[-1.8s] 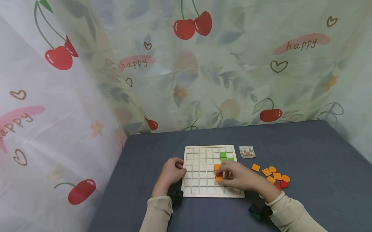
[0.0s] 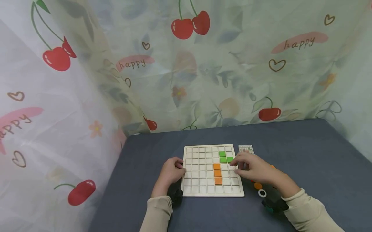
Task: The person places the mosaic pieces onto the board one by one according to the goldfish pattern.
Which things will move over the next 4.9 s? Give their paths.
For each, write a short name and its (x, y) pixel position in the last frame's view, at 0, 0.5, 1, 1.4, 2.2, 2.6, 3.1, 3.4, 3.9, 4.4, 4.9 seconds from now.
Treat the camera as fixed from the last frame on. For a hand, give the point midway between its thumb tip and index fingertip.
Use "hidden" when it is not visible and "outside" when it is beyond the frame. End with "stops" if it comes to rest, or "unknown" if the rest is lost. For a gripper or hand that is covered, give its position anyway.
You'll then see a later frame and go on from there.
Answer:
red quarter-circle tile: (283, 183) (283, 183) (284, 183) (283, 185) (283, 186) (283, 186) (268, 178) (251, 177) (230, 179) (227, 180) (226, 180)
right hand: (231, 167) (270, 167) (280, 181) (278, 184) (277, 185) (276, 184) (261, 177) (246, 176) (225, 178) (222, 179) (221, 179)

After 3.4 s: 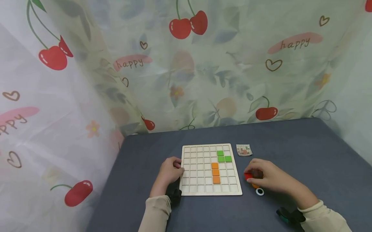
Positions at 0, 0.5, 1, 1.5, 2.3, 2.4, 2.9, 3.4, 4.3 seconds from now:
red quarter-circle tile: (248, 176) (228, 178) (224, 180) stops
orange square tile: (253, 165) (253, 165) (253, 165) (253, 165) (252, 165) (252, 165) (252, 165) (244, 159) (207, 166)
right hand: (244, 175) (223, 177) (220, 178) (219, 178) (247, 162) (248, 162) (248, 165) (240, 160) (205, 164)

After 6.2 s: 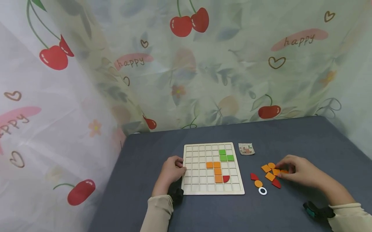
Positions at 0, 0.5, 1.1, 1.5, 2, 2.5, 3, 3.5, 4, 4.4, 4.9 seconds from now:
orange square tile: (277, 172) (277, 172) (272, 168) (253, 163) (223, 168) (210, 171) stops
right hand: (272, 170) (272, 172) (268, 168) (250, 163) (220, 167) (208, 170) (208, 170) (213, 167) (243, 162) (260, 163) (262, 169)

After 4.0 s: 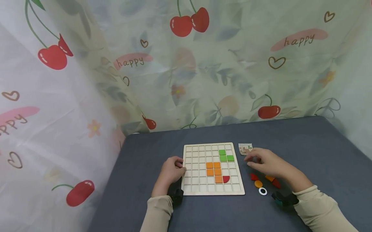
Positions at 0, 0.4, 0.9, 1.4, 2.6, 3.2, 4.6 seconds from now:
orange square tile: (266, 168) (266, 168) (266, 170) (266, 170) (225, 174) (211, 180) (212, 181)
right hand: (243, 162) (260, 163) (262, 169) (261, 168) (222, 171) (209, 179) (221, 168)

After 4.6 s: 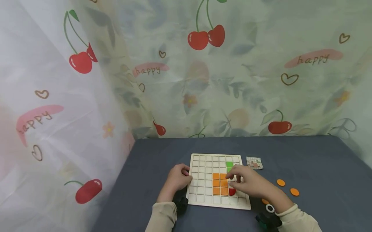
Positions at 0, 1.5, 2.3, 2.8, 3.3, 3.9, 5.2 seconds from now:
red quarter-circle tile: hidden (284, 202) (281, 205) (275, 203) (276, 204) (244, 185) (209, 190)
right hand: (226, 179) (276, 197) (276, 202) (270, 201) (271, 202) (239, 183) (208, 188)

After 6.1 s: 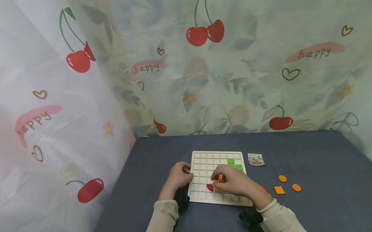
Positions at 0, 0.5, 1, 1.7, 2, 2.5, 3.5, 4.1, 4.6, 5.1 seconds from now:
white round eye tile with dark center: (272, 205) (272, 205) (272, 205) (272, 205) (272, 205) (271, 205) (234, 184) (211, 179) stops
right hand: (211, 180) (237, 176) (267, 184) (282, 186) (272, 193) (267, 203) (232, 183) (209, 177) (208, 177) (216, 173)

